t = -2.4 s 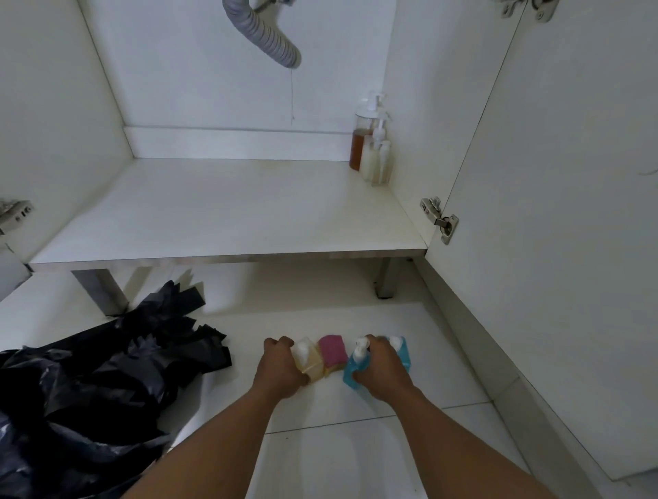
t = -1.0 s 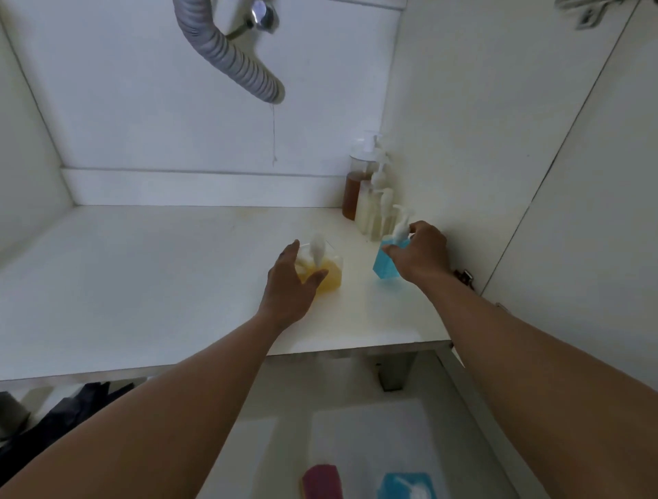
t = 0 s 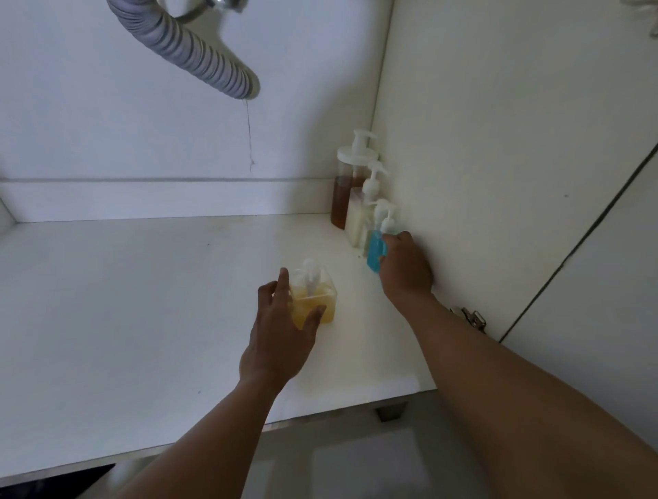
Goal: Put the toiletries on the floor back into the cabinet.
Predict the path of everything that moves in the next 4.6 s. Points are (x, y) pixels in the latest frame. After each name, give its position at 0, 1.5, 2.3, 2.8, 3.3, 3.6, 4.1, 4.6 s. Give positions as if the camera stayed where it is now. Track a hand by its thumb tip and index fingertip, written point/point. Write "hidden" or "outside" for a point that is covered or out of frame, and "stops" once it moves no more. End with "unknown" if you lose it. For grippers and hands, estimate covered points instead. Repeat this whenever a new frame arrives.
yellow soap pump bottle: (313, 298) (384, 278) (379, 267) (383, 259) stops
square blue soap pump bottle: outside outside outside outside outside outside (419, 449) (388, 317)
pink and yellow sponge: outside outside outside outside outside outside (310, 467) (303, 313)
left hand: (322, 307)/(282, 267) (334, 326)/(313, 299) (334, 327)/(311, 301) (330, 391)/(317, 375) outside outside outside (297, 358)/(285, 320)
right hand: (384, 254)/(384, 236) (374, 283)/(410, 241) (377, 291)/(383, 260) (388, 384)/(388, 382) outside outside outside/(453, 482) (375, 326)/(414, 307)

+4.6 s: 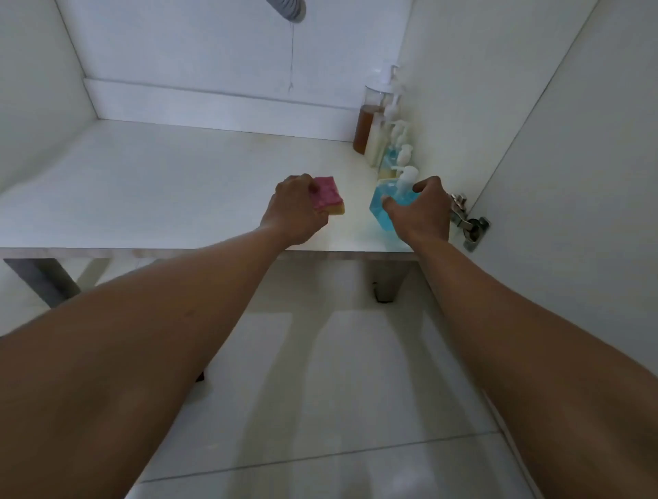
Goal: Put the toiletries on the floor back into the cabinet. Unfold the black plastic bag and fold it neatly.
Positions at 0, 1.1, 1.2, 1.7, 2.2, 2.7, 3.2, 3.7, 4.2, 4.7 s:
square blue soap pump bottle: (393, 204) (406, 195) (407, 193) stops
pink and yellow sponge: (327, 196) (318, 197) (317, 197) (338, 199) (336, 156) (342, 137) stops
black plastic bag: hidden hidden hidden hidden hidden hidden hidden hidden (25, 446) (23, 461)
left hand: (323, 211)/(316, 187) (319, 205)/(314, 189) (320, 204)/(316, 187) (334, 205)/(315, 166) (337, 202)/(304, 184) (337, 204)/(305, 184) (326, 202)/(306, 187) (263, 276)/(266, 246) (26, 363)/(26, 329) outside
right hand: (382, 192)/(414, 184) (385, 209)/(398, 182) (387, 207)/(400, 180) (344, 201)/(345, 191) (344, 153)/(343, 153) (339, 145)/(354, 142) (349, 176)/(345, 167) (343, 259)/(337, 247) (126, 368)/(128, 367) (58, 387)/(49, 388)

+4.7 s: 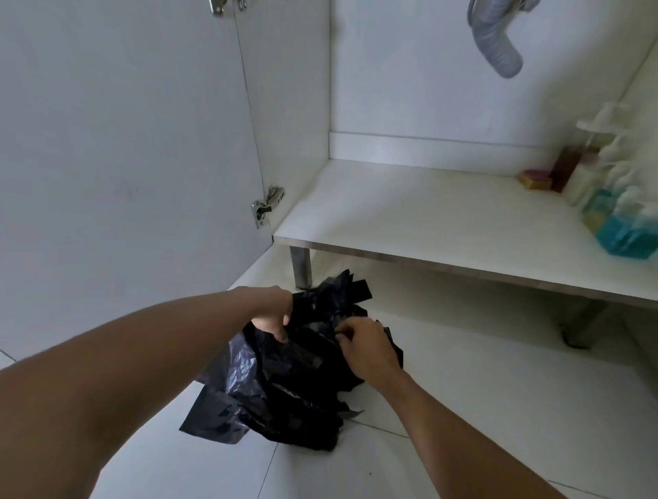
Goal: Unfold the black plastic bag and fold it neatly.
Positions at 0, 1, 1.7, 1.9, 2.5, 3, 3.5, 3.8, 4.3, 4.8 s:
black plastic bag: (303, 376) (300, 392) (362, 365) (443, 326) (499, 386) (489, 466) (511, 494) outside outside outside
left hand: (286, 338)/(284, 322) (273, 360)/(273, 333) (354, 257)/(347, 266) (435, 218)/(430, 229) (404, 398)/(414, 389) (466, 477)/(429, 422) outside/(469, 454) outside/(458, 452) outside/(454, 436) (495, 483)/(451, 425)
right hand: (341, 333)/(334, 332) (274, 416)/(289, 371) (381, 331)/(373, 340) (435, 340)/(415, 361) (564, 415)/(548, 401) (508, 459)/(523, 446) outside/(541, 468) (522, 492)/(534, 459) outside (477, 427)/(463, 411)

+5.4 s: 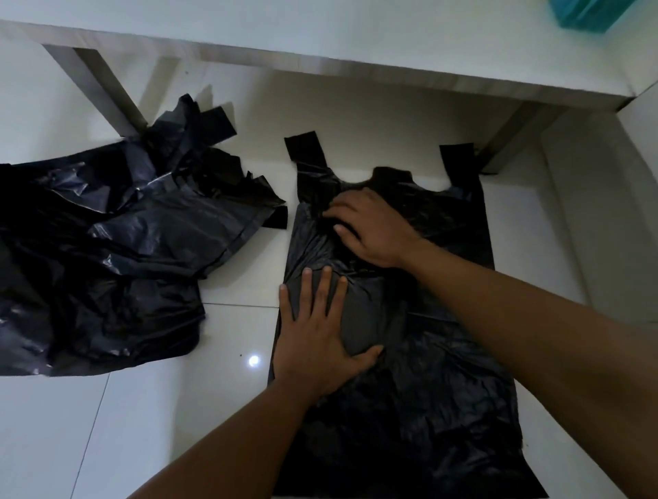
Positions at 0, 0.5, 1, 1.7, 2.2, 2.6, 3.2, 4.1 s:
black plastic bag: (396, 340) (391, 326) (398, 381) (433, 431) (428, 428) (404, 415) (376, 430) (376, 430)
black plastic bag: (123, 252) (123, 252) (123, 252) (123, 252) (123, 252) (123, 252) (134, 234) (161, 241)
left hand: (380, 343)/(341, 278) (383, 342)/(342, 273) (382, 344)/(342, 276) (381, 346)/(343, 274) (358, 403)/(336, 317) (351, 420)/(327, 319) (184, 259)/(182, 251) outside
right hand: (337, 225)/(328, 213) (306, 160)/(305, 133) (403, 311)/(396, 296) (530, 398)/(564, 382) (416, 374)/(414, 344) (454, 349)/(463, 339) (203, 258)/(201, 247) (99, 160)/(81, 147)

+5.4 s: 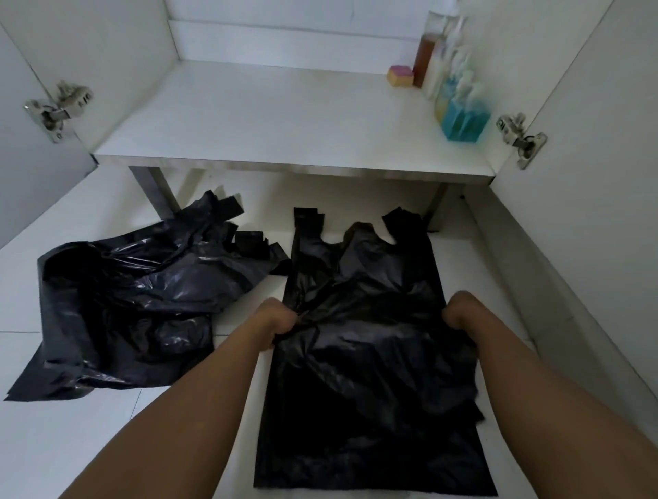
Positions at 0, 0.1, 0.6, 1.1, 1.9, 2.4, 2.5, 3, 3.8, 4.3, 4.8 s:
black plastic bag: (370, 340) (373, 340) (364, 352) (364, 353) (368, 353) (364, 352) (366, 351) (367, 348) (364, 338) (365, 342) (364, 343)
left hand: (306, 317)/(296, 322) (307, 320)/(295, 312) (330, 342)/(302, 312) (358, 399)/(330, 354) (359, 420)/(338, 351) (358, 395)/(340, 346) (354, 374)/(338, 337) (355, 372)/(329, 321) stops
right hand: (442, 315)/(459, 305) (446, 317)/(465, 298) (429, 368)/(427, 347) (374, 364)/(383, 365) (420, 396)/(423, 383) (415, 355)/(416, 345) (375, 359)/(374, 350) (455, 321)/(465, 313) (302, 228)/(299, 212) (342, 282)/(342, 266) (371, 269)/(372, 262)

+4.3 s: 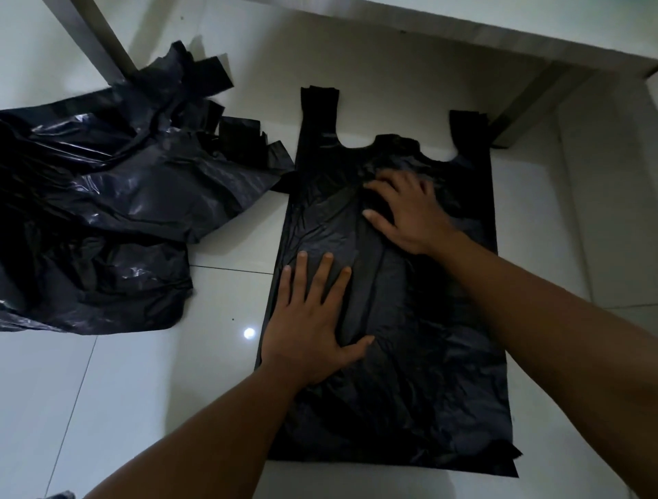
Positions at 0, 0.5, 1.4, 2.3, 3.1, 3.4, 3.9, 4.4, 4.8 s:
black plastic bag: (391, 298) (412, 301) outside outside outside outside hidden hidden hidden
black plastic bag: (118, 206) (118, 206) (118, 206) (118, 206) (118, 206) (118, 206) (138, 186) (147, 185) (148, 199)
left hand: (371, 335)/(343, 268) (373, 336)/(345, 267) (360, 325)/(343, 262) (347, 361)/(323, 276) (351, 356)/(327, 276) (345, 345)/(325, 267) (185, 223)/(146, 188) (127, 200)/(99, 168) (17, 126)/(36, 135)
right hand: (368, 211)/(369, 186) (411, 196)/(413, 186) (403, 296)/(402, 290) (429, 323)/(447, 293) (445, 309)/(453, 295) (447, 301)/(455, 292) (230, 211)/(224, 212) (131, 155)/(131, 142) (106, 84)/(167, 85)

